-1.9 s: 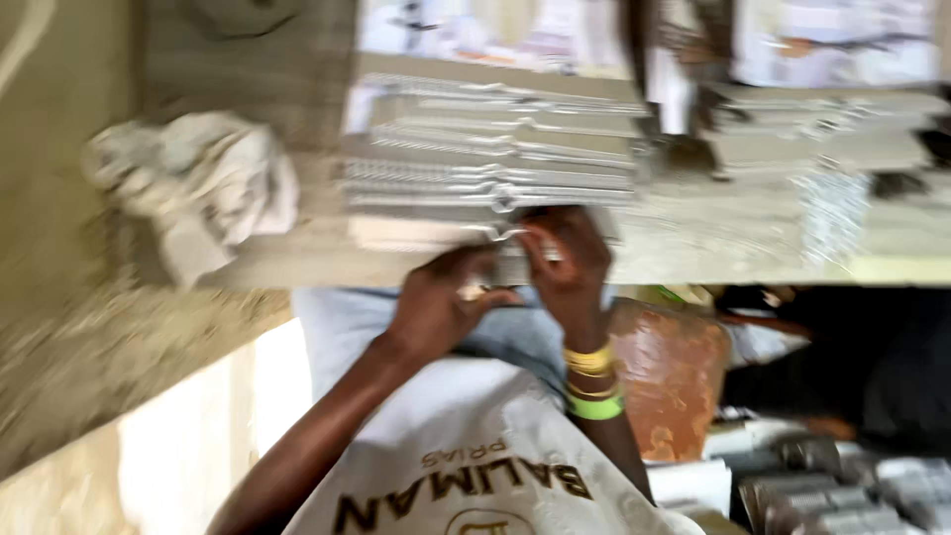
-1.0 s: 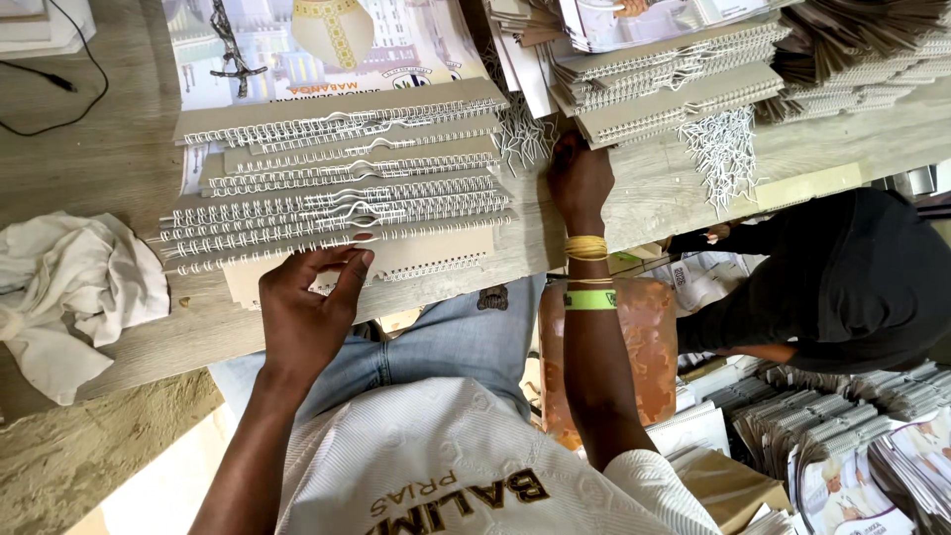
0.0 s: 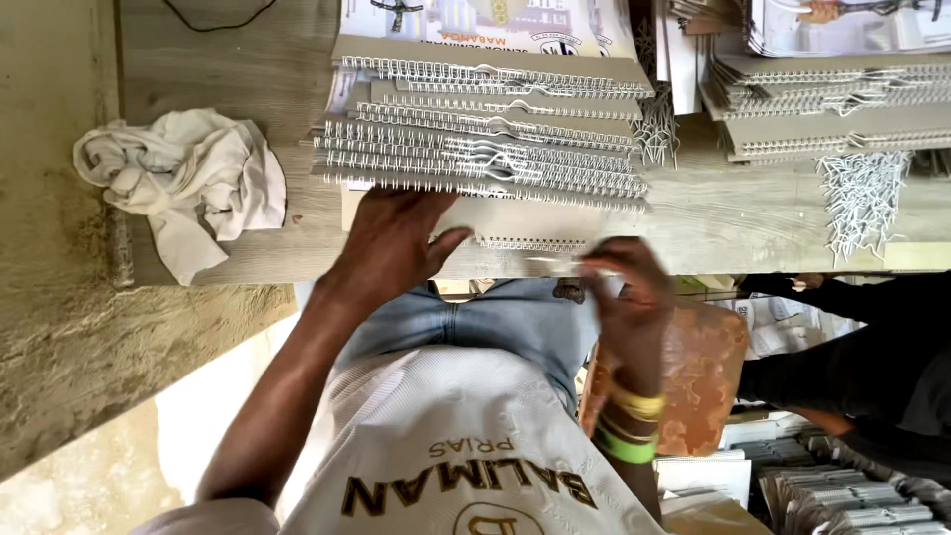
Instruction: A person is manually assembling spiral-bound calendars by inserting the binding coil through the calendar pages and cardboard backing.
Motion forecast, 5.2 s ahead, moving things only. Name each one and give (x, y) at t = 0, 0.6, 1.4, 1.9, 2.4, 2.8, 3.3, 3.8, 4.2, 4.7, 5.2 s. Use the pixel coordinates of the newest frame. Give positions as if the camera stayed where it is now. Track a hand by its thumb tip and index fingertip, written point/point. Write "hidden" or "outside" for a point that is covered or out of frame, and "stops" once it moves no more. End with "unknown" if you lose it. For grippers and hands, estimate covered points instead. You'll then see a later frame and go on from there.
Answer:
stack of spiral-bound calendars: (487, 92) (477, 101) (471, 100) (468, 99) (468, 100) (467, 99) stops
white wire hanger hook: (565, 262) (504, 225) (493, 221) (493, 233) (488, 231) (490, 229) (476, 228) (469, 223) (465, 224) (461, 220) (494, 228)
left hand: (465, 227)/(458, 202) (428, 225)/(435, 230) (431, 220)/(444, 223) (420, 220)/(440, 224) (425, 215)/(441, 219) (422, 207)/(433, 210) (423, 210)/(433, 215) (424, 206)/(434, 212) (425, 204)/(438, 216) (429, 206)/(439, 216) (478, 237)/(480, 241)
right hand: (578, 263)/(579, 259) (547, 229)/(535, 229) (526, 229)/(521, 236) (521, 238)/(514, 241) (510, 236)/(504, 244) (515, 234)/(512, 239) (498, 237)/(493, 243) (473, 253)/(493, 231) (476, 242)/(482, 236) (476, 242)/(497, 220) (504, 223)/(508, 224)

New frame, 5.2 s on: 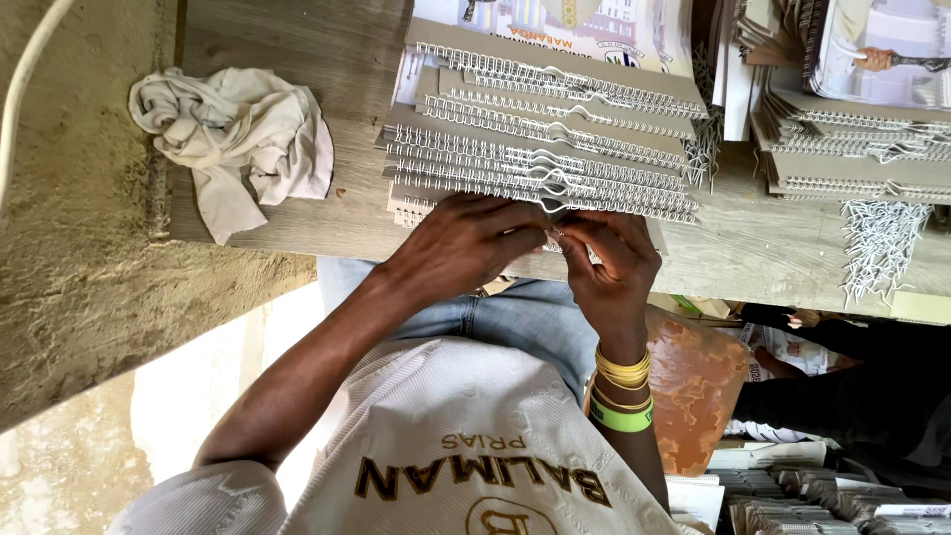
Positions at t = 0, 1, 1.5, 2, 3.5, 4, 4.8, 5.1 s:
stack of spiral-bound calendars: (547, 95) (548, 95) (548, 96) (555, 94) (553, 98) (549, 101) (553, 95) (567, 98)
left hand: (536, 237)/(537, 241) (555, 220)/(552, 231) (524, 227)/(551, 223) (485, 215)/(507, 216) (548, 216)/(555, 225) (556, 225)/(557, 230) (490, 207)/(496, 206) (537, 233)/(535, 227)

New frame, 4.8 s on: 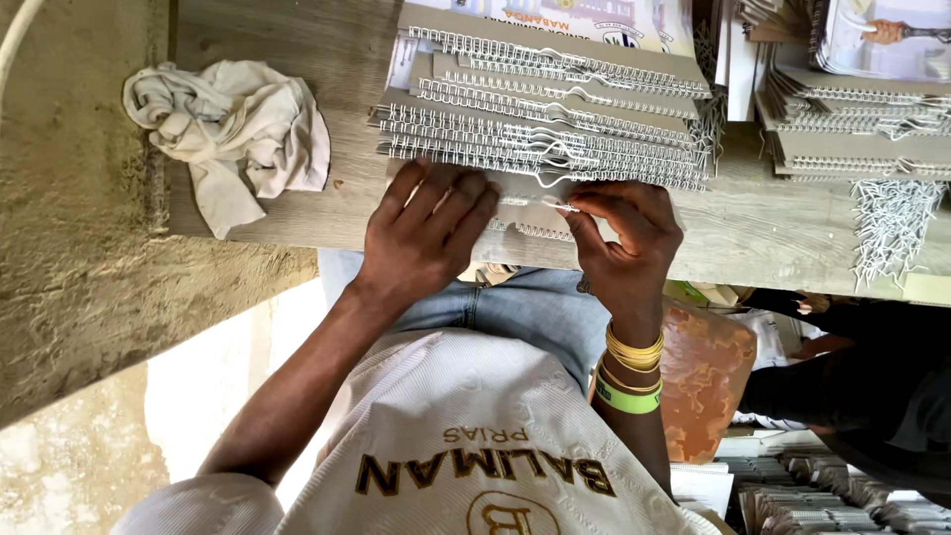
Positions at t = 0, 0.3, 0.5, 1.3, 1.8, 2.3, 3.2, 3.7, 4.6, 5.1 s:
stack of spiral-bound calendars: (550, 77) (565, 81) (582, 72) (580, 31) (572, 39) (559, 68) (555, 93) (550, 90) (551, 74) (555, 70)
white wire hanger hook: (547, 202) (553, 206) (565, 187) hidden hidden hidden hidden hidden hidden hidden
white wire hanger hook: hidden hidden hidden hidden (633, 205) (595, 191) (553, 225) (524, 218) (536, 219) (550, 205)
left hand: (487, 195)/(493, 194) (537, 221)/(535, 215) (544, 193)/(547, 199) (548, 152)/(560, 153) (543, 157)/(539, 163) (524, 211)/(525, 190) (487, 207)/(494, 208) (487, 205)/(496, 209) (523, 212)/(514, 224) (528, 192)/(537, 198)
right hand: (561, 201)/(571, 200) (574, 214)/(576, 210) (728, 220)/(728, 224) (732, 212)/(731, 209) (642, 204)/(631, 211) (612, 191)/(615, 200) (576, 230)/(572, 235) (545, 227)/(544, 231) (540, 218)/(542, 220) (557, 202)/(554, 202)

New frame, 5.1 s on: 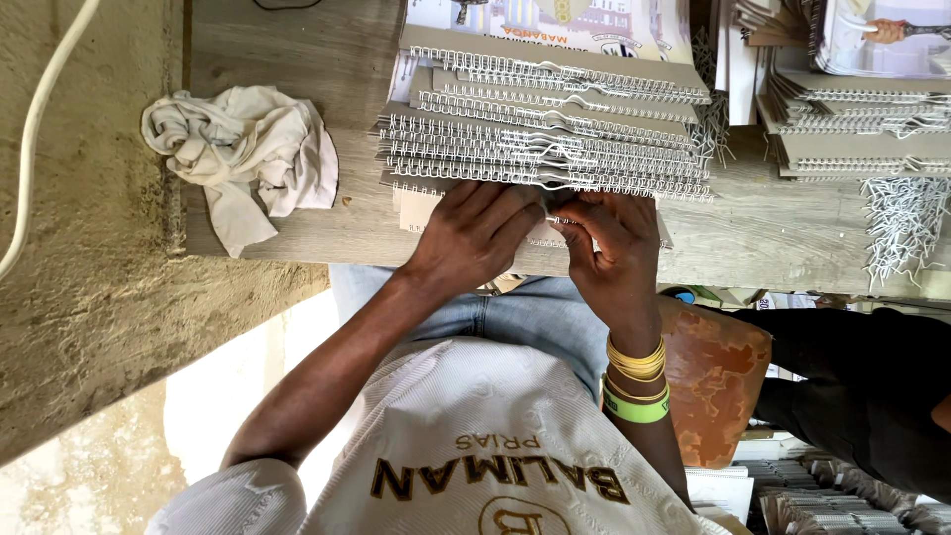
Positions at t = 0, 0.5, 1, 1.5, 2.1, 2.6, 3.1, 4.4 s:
stack of spiral-bound calendars: (550, 89) (545, 91) (545, 87) (563, 84) (591, 49) (595, 42) (551, 93) (552, 108)
white wire hanger hook: hidden hidden hidden hidden hidden (745, 186) (577, 232) (555, 242)
left hand: (528, 207)/(538, 212) (555, 219)/(548, 232) (539, 205)/(539, 220) (544, 248)/(541, 253) (522, 169)/(554, 174) (526, 171)/(558, 173) (503, 236)/(524, 215) (498, 230)/(511, 233)
right hand: (558, 214)/(555, 215) (565, 218)/(565, 224) (560, 219)/(563, 218) (564, 212)/(566, 211) (696, 164)/(701, 163) (755, 192)/(750, 195) (602, 234)/(593, 237) (579, 255)/(574, 250)

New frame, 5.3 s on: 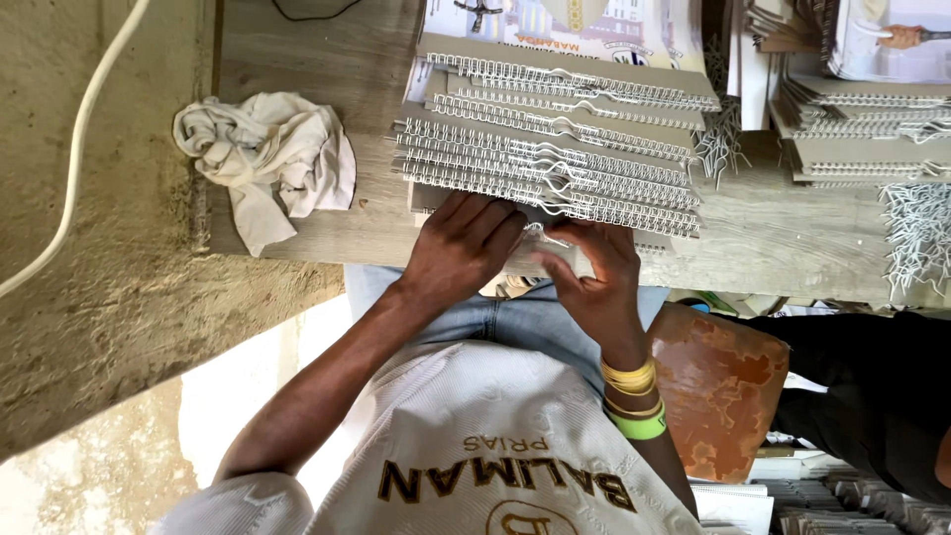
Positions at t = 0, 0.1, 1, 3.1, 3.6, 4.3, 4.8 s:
stack of spiral-bound calendars: (559, 98) (556, 98) (554, 92) (527, 28) (511, 60) (516, 70) (533, 79)
white wire hanger hook: (535, 227) (542, 238) (574, 232) hidden hidden hidden hidden
white wire hanger hook: hidden hidden hidden hidden hidden (592, 190) (560, 220)
left hand: (521, 219)/(517, 224) (534, 221)/(529, 222) (560, 219)/(558, 230) (528, 230)/(546, 201) (496, 233)/(493, 232) (513, 213)/(502, 222) (504, 214)/(517, 219)
right hand: (535, 250)/(547, 233) (563, 249)/(570, 230) (576, 225)/(577, 231) unknown

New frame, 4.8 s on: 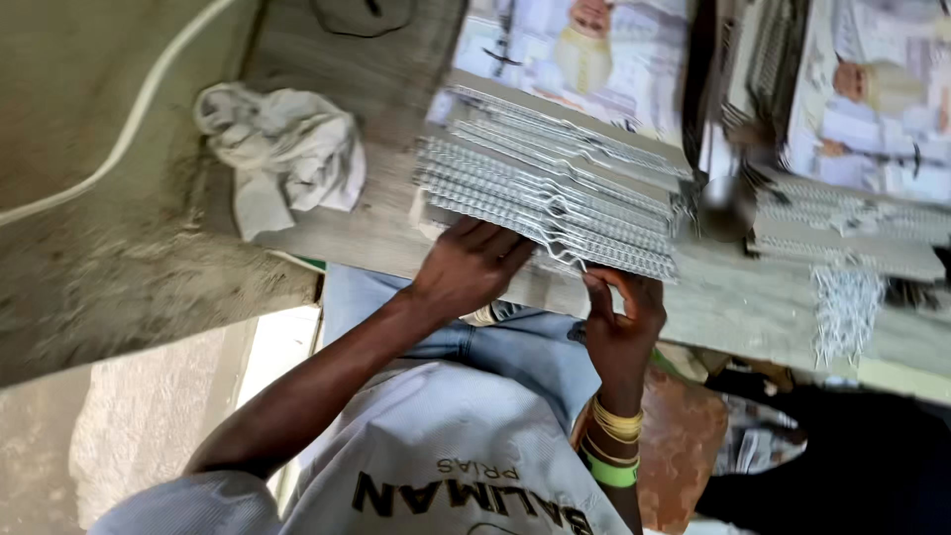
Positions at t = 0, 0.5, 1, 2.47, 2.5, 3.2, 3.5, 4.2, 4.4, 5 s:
stack of spiral-bound calendars: (565, 131) (573, 140) (569, 143) (578, 136) (577, 136) (574, 137) (575, 139) (576, 139) (578, 135) (580, 115)
left hand: (519, 240)/(529, 248) (524, 243)/(533, 252) (521, 244)/(533, 249) (557, 245)/(554, 254) (558, 245)/(555, 253) (558, 250)/(552, 262) (571, 256)/(566, 262) (572, 244)/(581, 250) (586, 292)/(591, 292) (545, 219)/(558, 230)
right hand: (589, 277)/(591, 271) (575, 278)/(575, 276) (580, 279)/(578, 279) (574, 254)/(573, 258) (575, 254)/(573, 257) (574, 262)/(579, 259) (573, 259)/(579, 261) (579, 255)/(579, 259) (589, 257)/(588, 255) (698, 243)/(712, 228)

